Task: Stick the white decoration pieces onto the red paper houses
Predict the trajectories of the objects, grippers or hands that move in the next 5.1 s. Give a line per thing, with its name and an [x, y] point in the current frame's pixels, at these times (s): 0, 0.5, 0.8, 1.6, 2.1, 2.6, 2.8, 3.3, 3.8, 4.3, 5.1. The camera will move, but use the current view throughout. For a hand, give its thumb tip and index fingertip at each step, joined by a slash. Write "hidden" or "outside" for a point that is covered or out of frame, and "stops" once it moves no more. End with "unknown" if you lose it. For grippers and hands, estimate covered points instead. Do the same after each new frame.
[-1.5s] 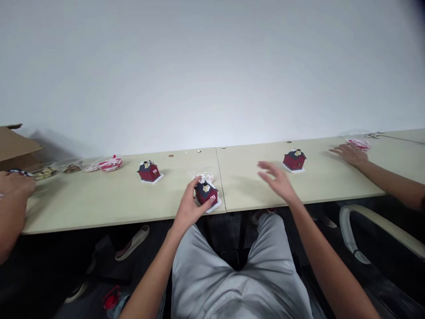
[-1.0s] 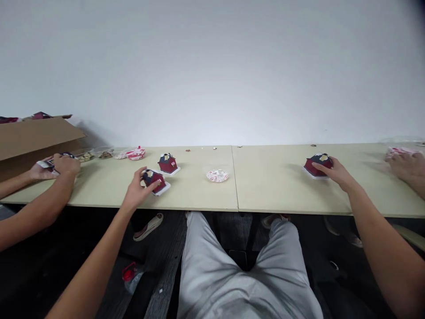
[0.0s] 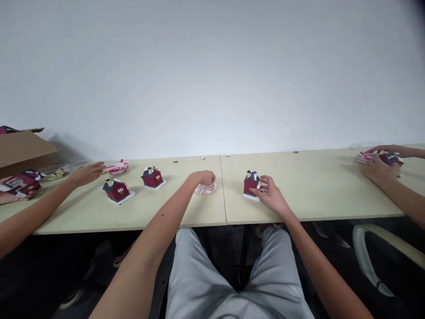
red paper house with dark roof: [252, 185] [245, 189] [236, 193] stops
small white striped decoration piece: hidden [226, 189] [223, 196] [229, 197] [229, 200] [231, 198] stops
left hand: [210, 185]/[212, 184] [227, 192]/[231, 194] [227, 197]/[226, 196] [233, 196]/[227, 198] [233, 199]/[226, 200] [234, 197]/[229, 201] [234, 196]/[231, 206] [234, 197]/[234, 207] [235, 198]/[234, 207] [235, 198]/[234, 206] [237, 201]/[230, 199]
right hand: [252, 188]/[259, 178] [240, 197]/[249, 177] [232, 200]/[240, 181] [234, 200]/[241, 182] stops

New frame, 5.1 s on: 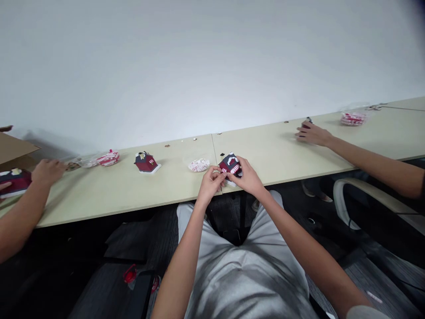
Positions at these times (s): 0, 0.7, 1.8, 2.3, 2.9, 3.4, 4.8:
red paper house with dark roof: [230, 167] [229, 173] [113, 180] stops
red paper house with dark roof: [373, 117] [373, 117] [373, 117] [254, 136] [248, 131] [252, 132] [206, 141]
left hand: [228, 172]/[222, 173] [234, 181]/[223, 164] [126, 180]/[103, 177] [150, 171]/[141, 165] [200, 163]/[202, 166] [197, 157]/[196, 160] [215, 167]/[215, 165]
right hand: [228, 175]/[233, 157] [232, 176]/[227, 161] [270, 146]/[282, 134] [261, 142]/[270, 127] [258, 136]/[266, 123] [260, 139]/[269, 124] [229, 167]/[236, 146]

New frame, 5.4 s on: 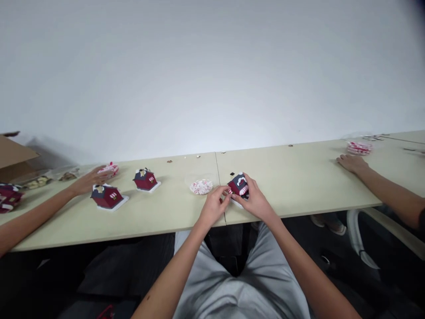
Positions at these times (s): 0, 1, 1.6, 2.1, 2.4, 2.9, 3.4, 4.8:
left hand: [230, 194]/[231, 189] [230, 195]/[231, 192] [232, 193]/[232, 190] [233, 195]/[233, 196] [232, 194]/[231, 196] [236, 197]/[229, 179] [233, 195]/[227, 177] [233, 196]/[229, 181]
right hand: [233, 195]/[242, 172] [233, 197]/[242, 173] [234, 197]/[242, 173] [234, 197]/[242, 173] [235, 196]/[240, 177] [239, 196]/[238, 177] [241, 198]/[237, 179] [240, 197]/[237, 187]

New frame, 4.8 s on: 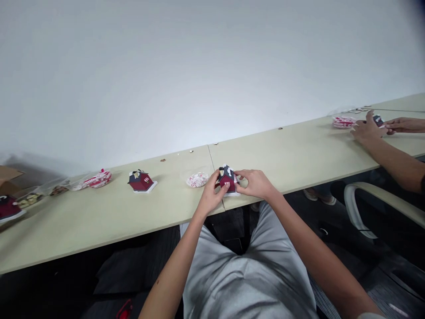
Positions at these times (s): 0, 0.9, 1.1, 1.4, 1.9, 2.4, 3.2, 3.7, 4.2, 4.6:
red paper house with dark roof: [227, 180] [227, 180] [227, 181] [227, 180] [229, 181] [224, 189] [101, 204] [104, 200] stops
red paper house with dark roof: [378, 122] [378, 122] [378, 122] [378, 122] [378, 122] [378, 122] [266, 140] [261, 142] [244, 160] [232, 174]
left hand: [228, 185]/[223, 171] [229, 185]/[223, 171] [228, 185]/[222, 171] [228, 185]/[222, 171] [229, 186]/[224, 172] [224, 198]/[212, 179] [109, 202]/[92, 200] [162, 173]/[163, 169] [201, 177]/[200, 177] [219, 172]/[221, 171]
right hand: [236, 185]/[231, 176] [232, 187]/[233, 177] [232, 186]/[232, 176] [233, 186]/[232, 178] [233, 188]/[237, 180] [249, 172]/[242, 165] [267, 140]/[276, 135] [258, 146]/[266, 134] [246, 162]/[248, 149] [239, 179]/[236, 163]

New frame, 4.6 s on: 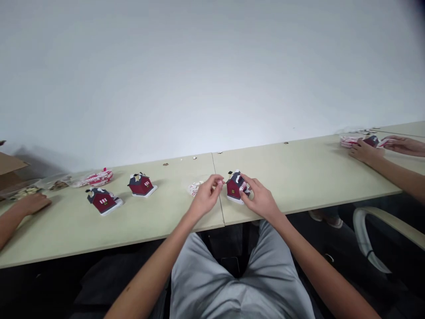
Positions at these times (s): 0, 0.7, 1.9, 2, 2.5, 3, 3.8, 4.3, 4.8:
red paper house with dark roof: [237, 187] [233, 191] [229, 189] stops
small white striped decoration piece: [222, 181] [221, 190] [222, 193] [223, 195] [222, 194] stops
left hand: [222, 182]/[224, 181] [222, 191]/[222, 189] [224, 196]/[224, 192] [224, 196]/[224, 192] [223, 196]/[224, 192] [223, 196]/[225, 192] [223, 194]/[223, 192] stops
right hand: [242, 191]/[241, 174] [237, 194]/[238, 177] [233, 195]/[239, 181] [233, 195]/[238, 181] [234, 194]/[236, 181] [234, 194]/[236, 182] [234, 193]/[236, 184] [233, 193]/[237, 186] [230, 197]/[238, 186]

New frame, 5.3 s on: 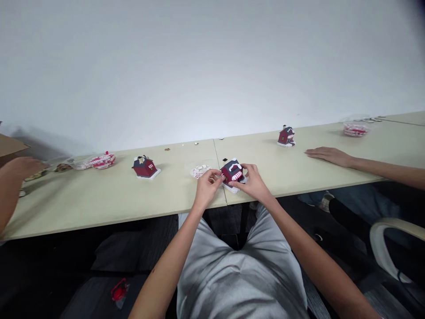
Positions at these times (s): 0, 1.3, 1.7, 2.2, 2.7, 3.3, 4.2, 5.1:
red paper house with dark roof: [232, 174] [229, 186] [132, 181] [98, 182] stops
red paper house with dark roof: [286, 136] [286, 136] [286, 136] [282, 137] [272, 137] [243, 170] [242, 169] [237, 175]
small white striped decoration piece: hidden hidden hidden hidden hidden hidden [213, 146] [221, 172]
left hand: [225, 176]/[222, 175] [234, 194]/[225, 167] [145, 183]/[110, 167] [113, 178]/[90, 169] [173, 161]/[173, 156] [204, 173]/[205, 172] [215, 149]/[215, 150] [221, 172]/[223, 170]
right hand: [230, 183]/[239, 166] [233, 199]/[225, 173] [262, 148]/[266, 139] [275, 137]/[293, 124] [266, 139]/[271, 129] [238, 171]/[236, 157] [235, 171]/[235, 154] [231, 182]/[239, 156]

